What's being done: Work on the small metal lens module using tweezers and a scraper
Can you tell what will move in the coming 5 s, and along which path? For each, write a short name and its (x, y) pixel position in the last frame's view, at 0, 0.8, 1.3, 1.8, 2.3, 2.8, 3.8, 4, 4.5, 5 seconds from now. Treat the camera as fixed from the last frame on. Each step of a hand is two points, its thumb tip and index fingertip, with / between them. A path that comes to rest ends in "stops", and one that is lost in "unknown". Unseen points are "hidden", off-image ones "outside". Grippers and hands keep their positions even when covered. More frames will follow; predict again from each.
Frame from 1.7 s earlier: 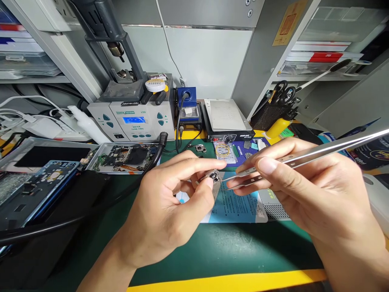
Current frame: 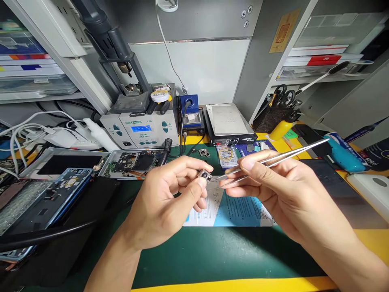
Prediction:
small metal lens module: (205, 176) (207, 179) (205, 183) (208, 185) (209, 185) (210, 187) (212, 189) (213, 190) (214, 191) (209, 184)
silver curved tweezers: (272, 161) (274, 158) (266, 160) (274, 161) (278, 161) (302, 174) (306, 193) (310, 193) (311, 187) (309, 178)
left hand: (206, 178)/(214, 174) (207, 181)/(215, 177) (206, 185)/(213, 182) (208, 185)/(217, 181) (209, 187)/(219, 182) (210, 190)/(219, 185) (213, 193)/(224, 188) (216, 193)/(226, 190) (215, 195)/(226, 188) (211, 188)/(219, 183)
right hand: (244, 161)/(239, 169) (242, 162)/(236, 173) (249, 156)/(245, 169) (253, 167)/(251, 159) (254, 170)/(260, 168) (266, 189)/(273, 196) (270, 200)/(281, 218) (274, 205)/(282, 221) (271, 202)/(284, 214) (268, 191)/(281, 202)

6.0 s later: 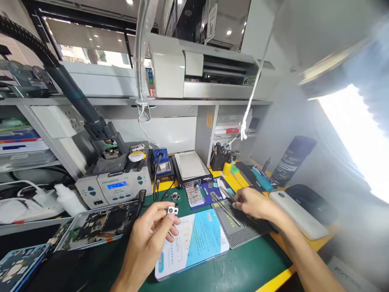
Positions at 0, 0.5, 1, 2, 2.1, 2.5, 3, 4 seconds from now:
small metal lens module: (173, 211) (176, 215) (175, 216) (172, 215) (175, 217) (178, 222) stops
gold-handled scraper knife: hidden hidden hidden (212, 196) (214, 203) (223, 205) (221, 207) (221, 208)
left hand: (176, 209)/(175, 208) (179, 214)/(181, 211) (180, 215)/(183, 212) (172, 217)/(177, 211) (175, 219)/(180, 213) (180, 223)/(186, 217) stops
right hand: (232, 203)/(234, 201) (213, 155)/(215, 149) (209, 146)/(212, 142) (207, 192)/(209, 202) (208, 202)/(207, 210) (208, 212)/(207, 215) (206, 215)/(205, 218) (207, 218)/(207, 221)

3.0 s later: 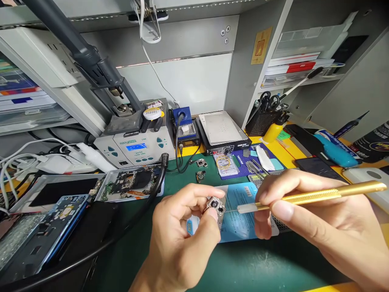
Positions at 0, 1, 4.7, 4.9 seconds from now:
left hand: (219, 208)/(226, 201) (219, 208)/(226, 201) (220, 205)/(222, 192) (217, 203)/(224, 191)

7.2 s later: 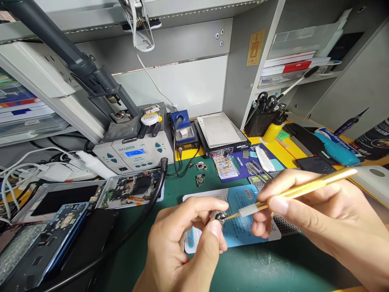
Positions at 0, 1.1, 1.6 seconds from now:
gold-handled scraper knife: (292, 194) (298, 204) (280, 196)
left hand: (214, 217)/(229, 211) (220, 220)/(229, 219) (224, 222)/(231, 220)
right hand: (267, 202)/(264, 206) (260, 215)/(258, 217) (258, 201)/(258, 212)

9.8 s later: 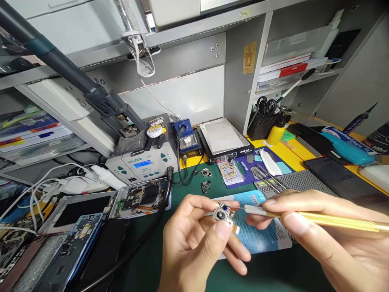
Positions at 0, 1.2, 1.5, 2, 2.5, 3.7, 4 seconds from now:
small metal lens module: (223, 214) (223, 215) (219, 217) (219, 219) (219, 221) (230, 224) (235, 211)
gold-handled scraper knife: (313, 218) (316, 219) (314, 206) (317, 207) (319, 208) (288, 236) (280, 227)
left hand: (228, 216)/(222, 214) (227, 217)/(221, 216) (216, 216)/(220, 218) (208, 211)/(224, 218) (204, 209)/(225, 217) (222, 202)/(248, 224) (236, 210)/(251, 223)
right hand: (273, 210)/(268, 215) (275, 208)/(269, 213) (275, 204)/(269, 205) (282, 204)/(275, 207) (280, 209)/(270, 210) (246, 235)/(241, 218) (246, 222)/(238, 205)

